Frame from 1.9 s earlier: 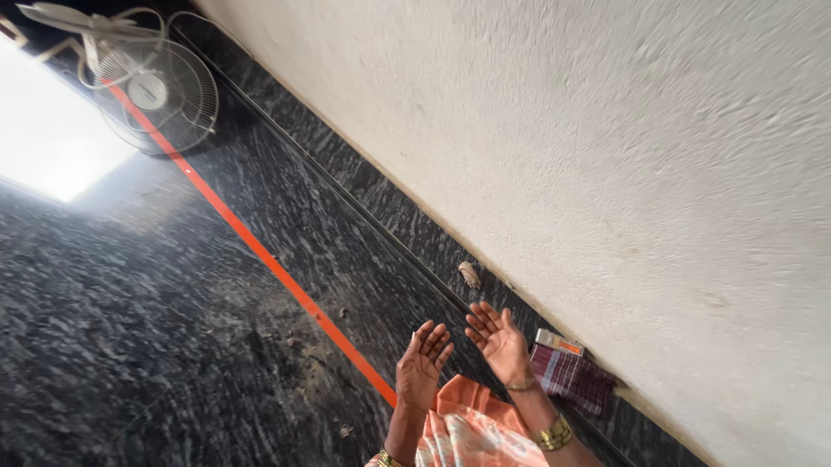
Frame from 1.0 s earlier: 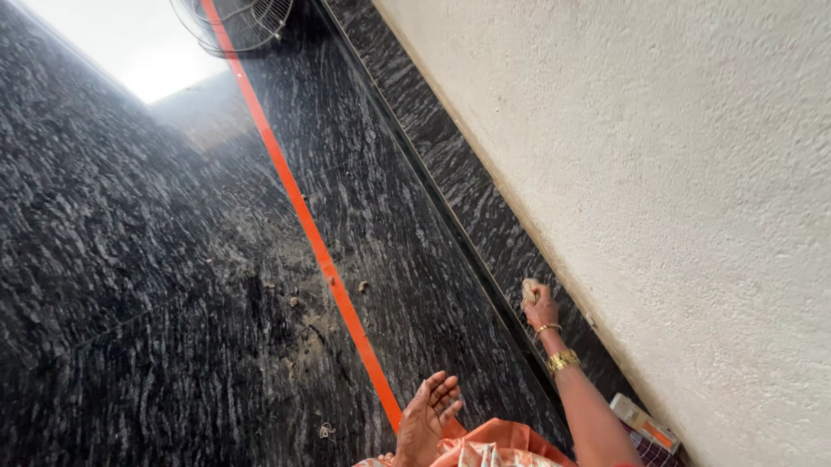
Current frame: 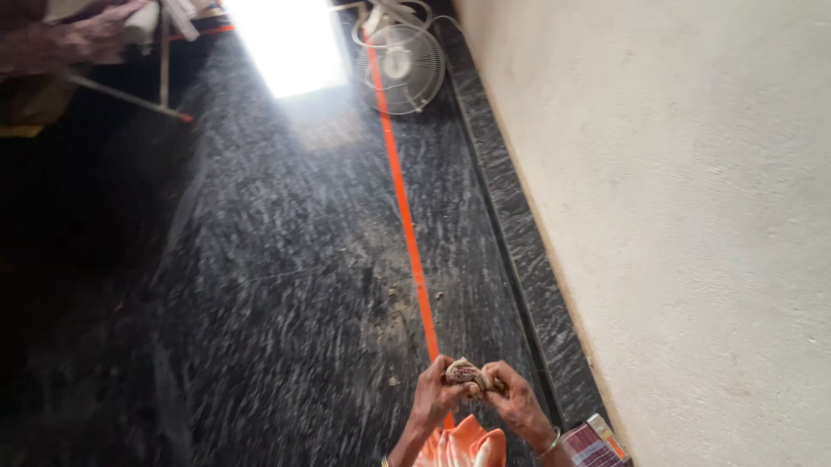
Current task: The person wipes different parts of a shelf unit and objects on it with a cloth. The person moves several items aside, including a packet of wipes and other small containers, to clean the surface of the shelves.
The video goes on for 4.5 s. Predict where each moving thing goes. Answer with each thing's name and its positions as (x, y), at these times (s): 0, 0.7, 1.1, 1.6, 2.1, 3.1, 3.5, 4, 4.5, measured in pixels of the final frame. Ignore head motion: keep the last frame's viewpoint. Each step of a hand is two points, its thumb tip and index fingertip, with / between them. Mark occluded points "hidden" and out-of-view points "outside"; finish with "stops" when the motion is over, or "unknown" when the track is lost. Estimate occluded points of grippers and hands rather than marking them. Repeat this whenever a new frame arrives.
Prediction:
beige patterned cloth: (467, 376) (437, 450) outside outside outside outside outside outside outside
left hand: (470, 384)/(458, 371) outside/(403, 456) outside outside outside outside outside outside outside
right hand: (482, 389)/(486, 383) (478, 441)/(471, 420) outside outside outside outside outside outside outside

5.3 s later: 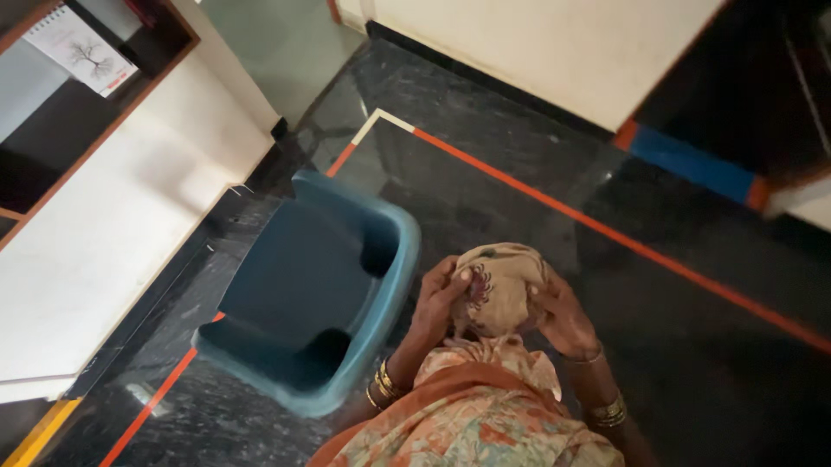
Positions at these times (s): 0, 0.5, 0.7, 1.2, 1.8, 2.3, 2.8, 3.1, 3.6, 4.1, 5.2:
beige patterned cloth: (499, 287) (534, 97) (532, 60) outside outside outside outside outside outside outside outside
left hand: (468, 272)/(477, 270) (505, 87)/(506, 90) (504, 52)/(506, 58) outside outside outside outside outside outside outside outside
right hand: (532, 284)/(519, 255) (568, 89)/(542, 93) (564, 44)/(537, 48) outside outside outside outside outside outside outside outside

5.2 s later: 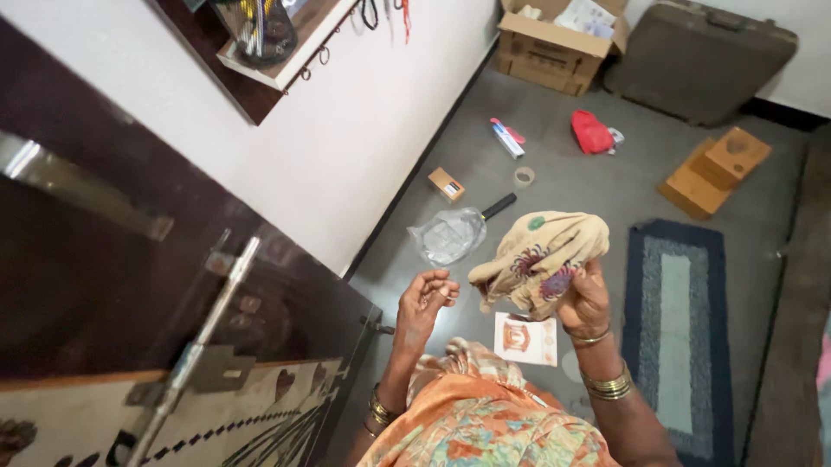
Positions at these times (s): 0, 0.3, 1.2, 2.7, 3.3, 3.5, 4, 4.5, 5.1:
beige patterned cloth: (540, 259) (535, 203) (472, 30) outside outside outside outside outside outside
left hand: (444, 287)/(446, 273) (442, 229)/(442, 216) (391, 47)/(389, 41) outside outside outside outside outside outside
right hand: (577, 271)/(575, 235) (567, 202)/(562, 172) (482, 18)/(477, 3) outside outside outside outside outside outside

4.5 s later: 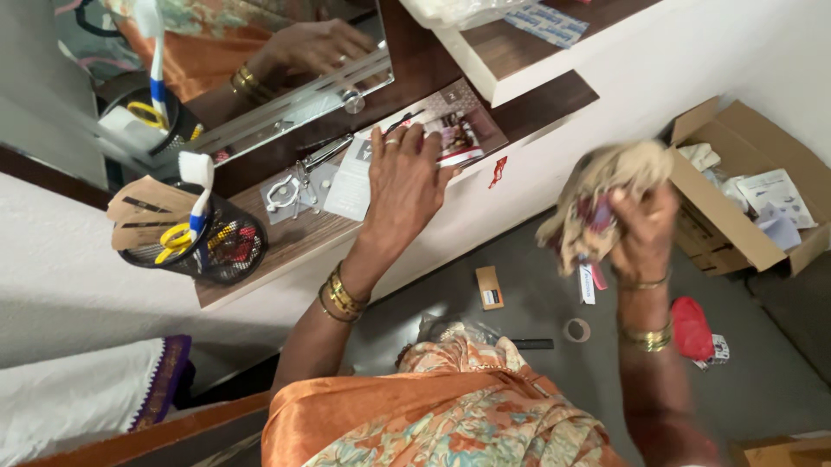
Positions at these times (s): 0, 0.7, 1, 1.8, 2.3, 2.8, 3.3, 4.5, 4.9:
beige patterned cloth: (600, 200) (590, 107) (592, 110) (586, 129) (545, 120) (543, 119) hidden (461, 77) (547, 106)
right hand: (616, 191)/(626, 158) (521, 109)/(520, 100) (548, 119)/(546, 106) (628, 55)/(621, 56) (532, 116)/(530, 113) (564, 44)/(567, 34) (511, 86)/(511, 65) (524, 71)/(493, 53) (556, 68)/(554, 45)

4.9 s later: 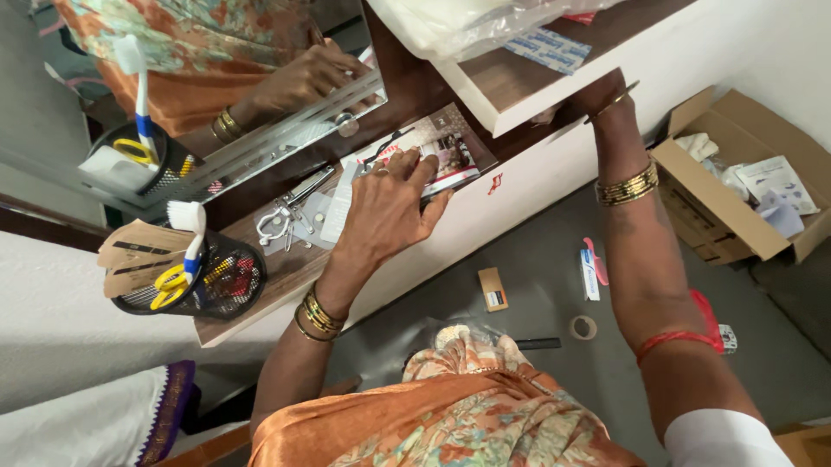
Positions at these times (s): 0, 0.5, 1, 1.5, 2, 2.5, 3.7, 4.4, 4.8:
beige patterned cloth: (545, 115) (519, 118) (487, 120) (448, 124) (541, 149) (436, 126) (426, 200) (515, 276) (510, 283)
stack of red and white booklets: (436, 153) (437, 145) (443, 147) (409, 125) (403, 125) (398, 125) (409, 134) (492, 134) (486, 135)
left hand: (445, 195)/(427, 161) (439, 182)/(434, 148) (440, 191)/(433, 157) (403, 179)/(397, 142) (394, 183)/(385, 142) (386, 183)/(374, 150) (391, 193)/(385, 155) (507, 157)/(503, 123) (510, 194)/(474, 139)
right hand: (553, 76)/(550, 53) (516, 116)/(511, 96) (516, 112)/(509, 94) (455, 141)/(448, 111) (524, 167)/(517, 143) (443, 155)/(431, 129) (442, 214)/(432, 204) (526, 283)/(498, 259) (523, 291)/(496, 268)

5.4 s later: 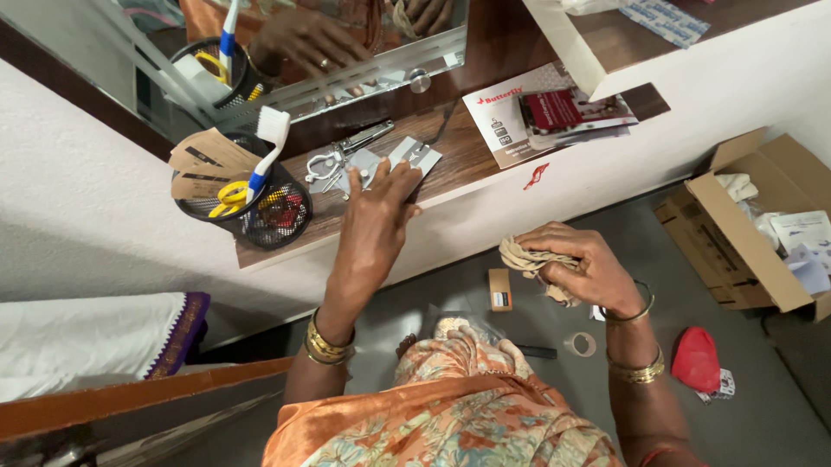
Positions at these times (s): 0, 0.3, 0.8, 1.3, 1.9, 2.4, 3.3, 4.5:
beige patterned cloth: (535, 262) (533, 259) (529, 258) (530, 262) (534, 268) (525, 247) (480, 210) (534, 228)
grey paper tag with black string: (410, 162) (399, 155) (393, 140) (399, 134) (548, 99) (529, 104) stops
metal nail clipper: (366, 136) (366, 136) (366, 136) (366, 136) (366, 136) (366, 136) (379, 140) (492, 107)
left hand: (414, 209)/(415, 170) (382, 196)/(394, 155) (374, 169)/(373, 133) (378, 156)/(379, 122) (518, 125)/(547, 95) (385, 187)/(371, 156) (393, 184)/(364, 161) (483, 111)/(478, 103)
right hand: (548, 273)/(524, 247) (545, 271)/(523, 244) (540, 269)/(517, 243) (542, 274)/(520, 249) (548, 280)/(526, 256) (540, 258)/(513, 226) (495, 217)/(468, 183) (547, 238)/(525, 207)

